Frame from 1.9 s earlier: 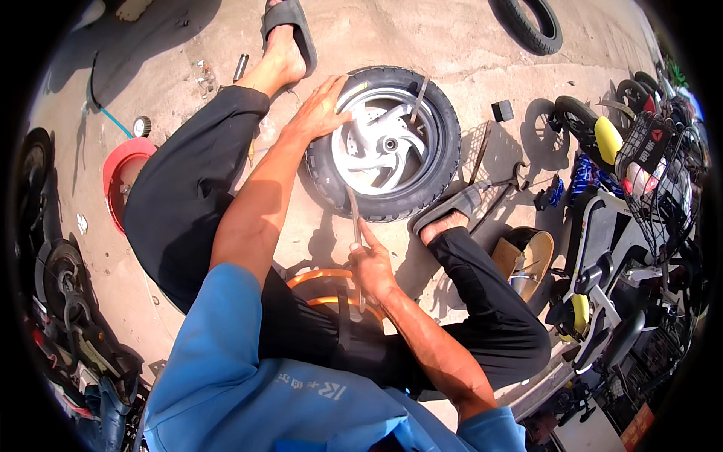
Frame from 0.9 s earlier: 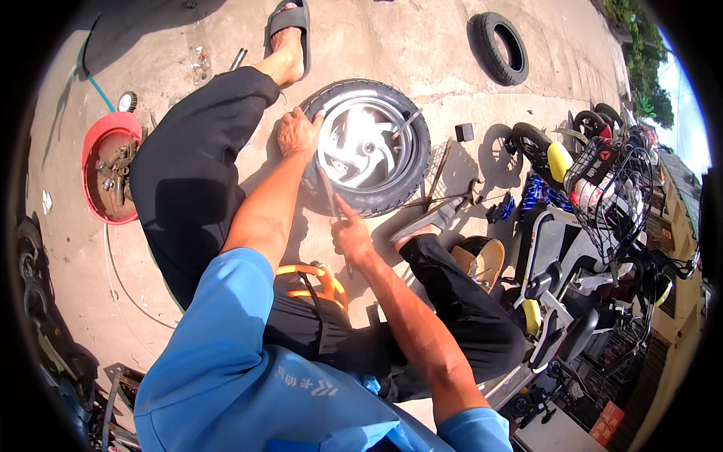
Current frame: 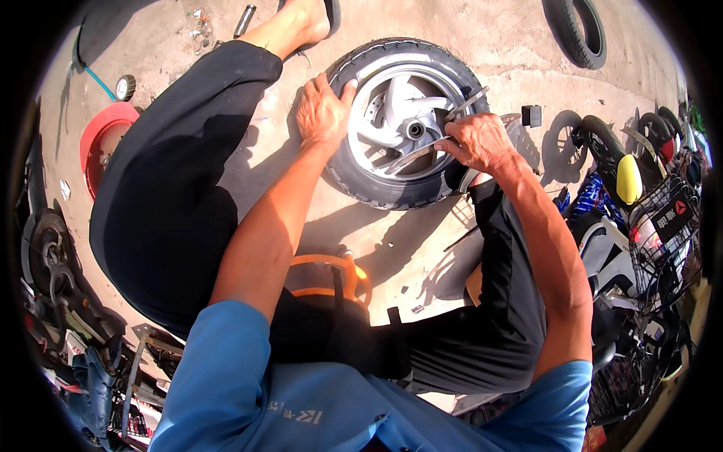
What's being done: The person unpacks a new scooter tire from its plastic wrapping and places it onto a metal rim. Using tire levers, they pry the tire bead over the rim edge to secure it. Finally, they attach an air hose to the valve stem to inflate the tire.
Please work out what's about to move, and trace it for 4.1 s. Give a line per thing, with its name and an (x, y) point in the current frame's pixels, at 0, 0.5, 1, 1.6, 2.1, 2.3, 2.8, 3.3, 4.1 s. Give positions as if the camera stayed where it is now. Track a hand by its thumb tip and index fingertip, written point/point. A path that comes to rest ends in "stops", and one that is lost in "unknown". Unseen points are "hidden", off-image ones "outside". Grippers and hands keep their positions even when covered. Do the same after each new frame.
long flat metal tire lever: (420, 153) (419, 164) (416, 211) (394, 223) (382, 224) (384, 223) (383, 217) (405, 206) (499, 212)
left hand: (353, 85)/(322, 80) (357, 86)/(323, 77) (353, 89)/(320, 79) (363, 91)/(334, 73) (373, 105)/(350, 81) (377, 107)/(369, 87) (377, 95)/(362, 82) (369, 118)/(337, 89) (369, 114)/(328, 73)
right hand: (440, 145)/(459, 137) (426, 164)/(443, 154) (426, 230)/(417, 213) (394, 255)/(402, 233) (379, 242)/(371, 240) (380, 243)/(371, 238) (378, 237)/(374, 234) (412, 220)/(415, 213) (523, 200)/(514, 190)

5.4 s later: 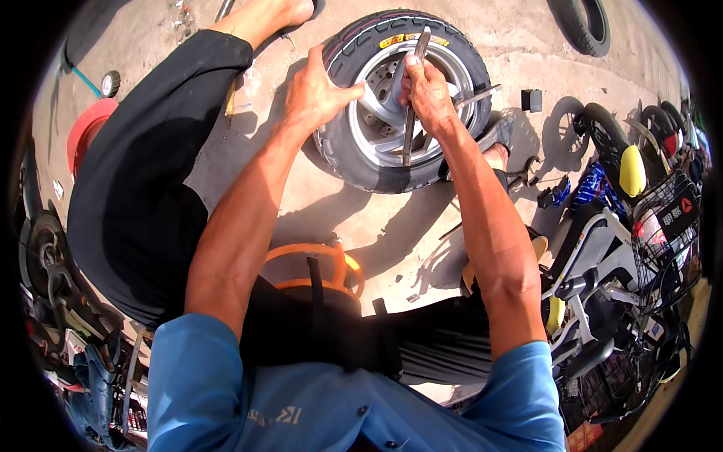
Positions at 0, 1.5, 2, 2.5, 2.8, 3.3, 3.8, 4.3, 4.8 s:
scooter wheel with black tire and silver rim: (402, 102) (399, 101) (408, 101) (414, 103) (414, 103) (418, 104) (420, 110) (425, 113) (402, 99)
long flat metal tire lever: (413, 96) (433, 132) (455, 163) (454, 182) (443, 178) (438, 191) (422, 216) (418, 218) (391, 209)
left hand: (362, 87)/(321, 48) (363, 88)/(324, 50) (371, 91)/(330, 47) (374, 91)/(336, 44) (368, 90)/(332, 45) (371, 88)/(341, 47) (376, 94)/(342, 46) (382, 91)/(351, 46) (350, 70)/(337, 60)
right hand: (406, 54)/(403, 74) (457, 101)/(466, 107) (486, 170)/(483, 171) (479, 197)/(472, 192) (472, 192)/(467, 185) (460, 220)/(460, 205) (430, 262)/(433, 230) (425, 264)/(429, 235) (384, 245)/(399, 228)

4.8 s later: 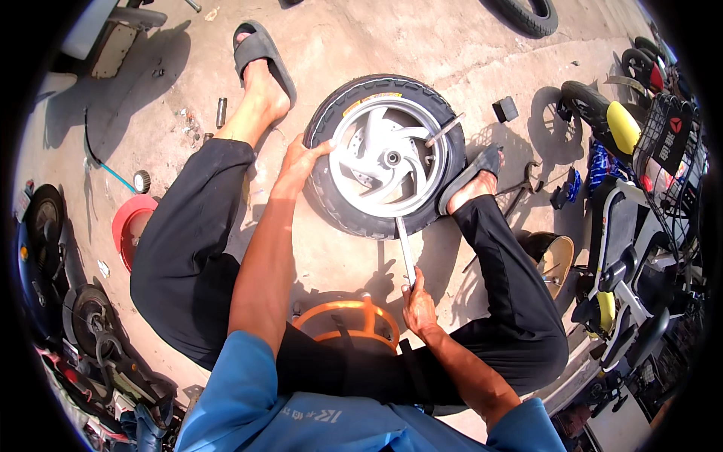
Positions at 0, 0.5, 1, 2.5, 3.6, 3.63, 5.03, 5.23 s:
long flat metal tire lever: (407, 255) (409, 254) (405, 257) (410, 241) (560, 310) (554, 298) (445, 207) (445, 207)
short metal tire lever: (445, 129) (445, 129) (445, 129) (445, 129) (445, 129) (445, 129) (477, 132) (504, 161)
left hand: (333, 144)/(324, 137) (340, 116)/(322, 107) (377, 101)/(361, 100) (337, 162)/(294, 153) (152, 303)/(137, 265) (142, 305)/(129, 270) (306, 141)/(277, 123) (320, 122)/(291, 92)
right hand: (407, 289)/(418, 271) (405, 286)/(415, 272) (401, 293)/(417, 279) (419, 255)/(422, 255) (544, 268)/(552, 253) (536, 266)/(541, 251) (482, 129)/(479, 134) (510, 160)/(512, 163)

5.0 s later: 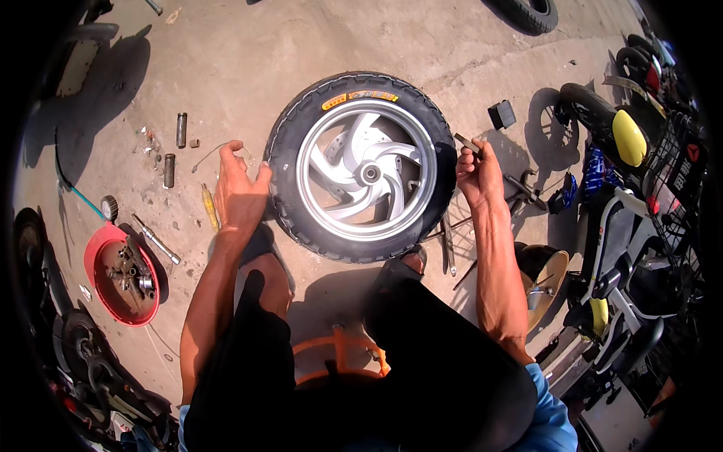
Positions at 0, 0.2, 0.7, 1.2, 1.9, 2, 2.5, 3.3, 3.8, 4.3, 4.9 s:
scooter wheel with black tire and silver rim: (361, 167) (361, 167) (354, 160) (321, 132) (321, 132) (321, 132) (321, 132) (321, 132) (321, 132) (334, 124) (334, 126)
short metal tire lever: (469, 145) (500, 178) hidden hidden hidden hidden hidden hidden hidden hidden hidden
air hose with inflator gun and gauge: (87, 200) (87, 200) (87, 200) (87, 200) (98, 183) (91, 187) (74, 213) (222, 259) (228, 248) (221, 248) (203, 243)
left hand: (269, 166)/(235, 145) (282, 142)/(248, 107) (300, 189)/(264, 179) (223, 250)/(217, 239) (172, 338)/(180, 344) (149, 342)/(155, 344) unknown
right hand: (473, 138)/(470, 144) (506, 174)/(507, 175) (429, 196)/(435, 183) (421, 235)/(423, 227) (417, 255)/(425, 243) (412, 261)/(420, 248) (440, 287)/(445, 274) (424, 281)/(427, 270) (415, 214)/(420, 195) (412, 158)/(419, 143) (335, 197)/(327, 185)

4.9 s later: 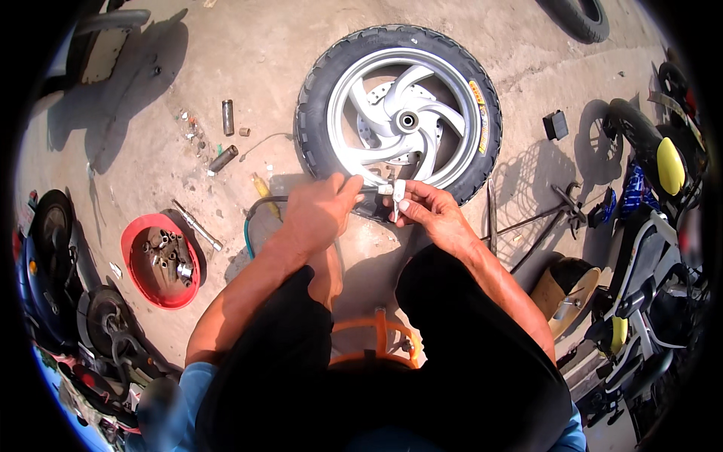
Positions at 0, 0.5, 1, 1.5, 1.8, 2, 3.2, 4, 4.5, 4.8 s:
air hose with inflator gun and gauge: (249, 228) (284, 260) (346, 272) (343, 274) (342, 274) (341, 272) (315, 260) (350, 265) stops
left hand: (359, 199)/(358, 183) (415, 208)/(414, 202) (372, 176)/(378, 154) (379, 170)/(389, 159) (381, 170)/(389, 160) (381, 171)/(389, 161) (282, 301)/(265, 279) (294, 305)/(283, 312) (290, 305)/(279, 310) (288, 302)/(278, 308)
right hand: (399, 201)/(389, 186) (419, 187)/(430, 180) (407, 180)/(406, 185) (402, 171)/(394, 178) (402, 170)/(392, 174) (406, 171)/(394, 173) (411, 169)/(405, 169) (405, 176)/(399, 170) stops

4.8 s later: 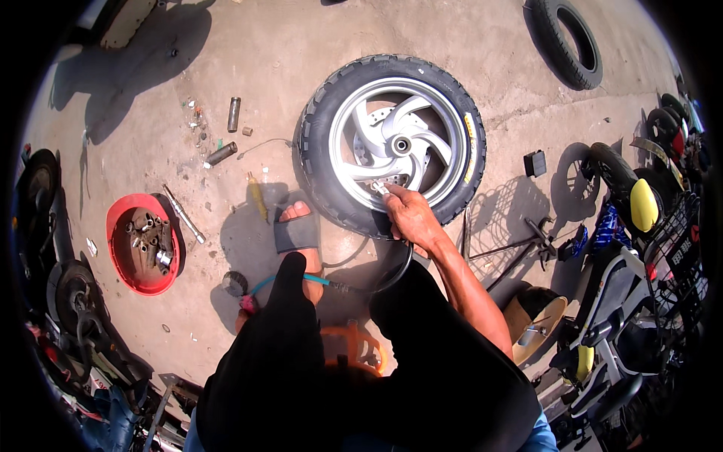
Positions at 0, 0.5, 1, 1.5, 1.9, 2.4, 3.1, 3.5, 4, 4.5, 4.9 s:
air hose with inflator gun and gauge: (320, 280) (318, 279) (321, 281) (278, 275) (281, 276) (284, 279) (317, 281) (321, 281) (318, 280) (320, 281) (331, 282)
left hand: (259, 305)/(249, 310) (262, 308)/(252, 314) (262, 310)/(253, 317) (262, 309)/(254, 317) (263, 315)/(253, 320) (263, 312)/(253, 319) (294, 225)/(286, 206) (391, 209)/(384, 183) (383, 207)/(381, 186) (382, 196)/(383, 184) (386, 193)/(383, 183)
right hand: (389, 197)/(384, 190) (391, 198)/(382, 193) (389, 196)/(385, 189) (397, 195)/(392, 188) (395, 196)/(391, 189) (393, 196)/(392, 187) (395, 210)/(393, 195) (394, 220)/(392, 201) (391, 214)/(390, 200) (393, 213)/(391, 200) (398, 208)/(399, 202)

